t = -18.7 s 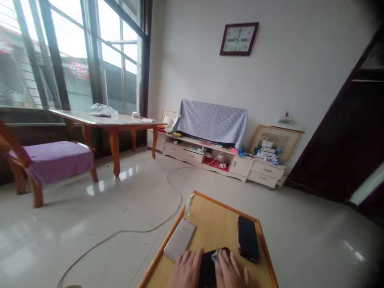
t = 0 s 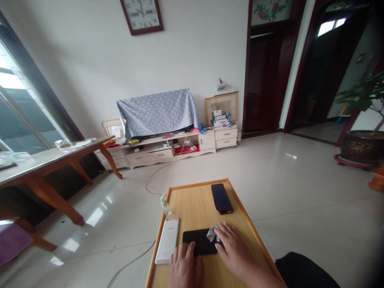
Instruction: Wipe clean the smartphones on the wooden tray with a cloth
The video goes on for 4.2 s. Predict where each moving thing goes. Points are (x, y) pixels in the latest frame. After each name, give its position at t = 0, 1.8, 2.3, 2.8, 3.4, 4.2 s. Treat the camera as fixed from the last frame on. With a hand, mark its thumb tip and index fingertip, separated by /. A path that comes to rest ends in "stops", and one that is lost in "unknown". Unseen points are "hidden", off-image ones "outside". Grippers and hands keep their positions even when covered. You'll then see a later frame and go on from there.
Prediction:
small grey cloth: (213, 234) hidden (203, 256) (196, 268) (198, 253) (197, 252)

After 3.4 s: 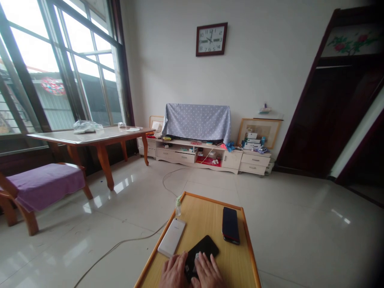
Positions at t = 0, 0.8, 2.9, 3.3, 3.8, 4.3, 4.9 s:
small grey cloth: (197, 259) (196, 258) (197, 246) (197, 249) (198, 254) (199, 258) (208, 279)
right hand: (193, 278)/(194, 260) (190, 276)/(190, 258) (194, 251)/(190, 241) unknown

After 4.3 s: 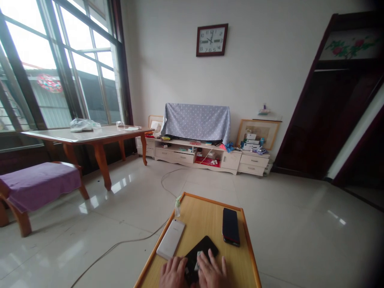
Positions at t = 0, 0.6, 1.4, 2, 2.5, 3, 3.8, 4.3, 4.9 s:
black smartphone: hidden (201, 262) (201, 252) (204, 253) (233, 223) stops
small grey cloth: (199, 260) (209, 282) stops
right hand: (200, 270)/(195, 259) (217, 279)/(211, 266) (224, 267)/(220, 252) (219, 255)/(215, 255) (244, 234)/(238, 237) (244, 227)/(241, 227) (243, 231)/(242, 226) (244, 231)/(242, 225) (249, 247)/(245, 243)

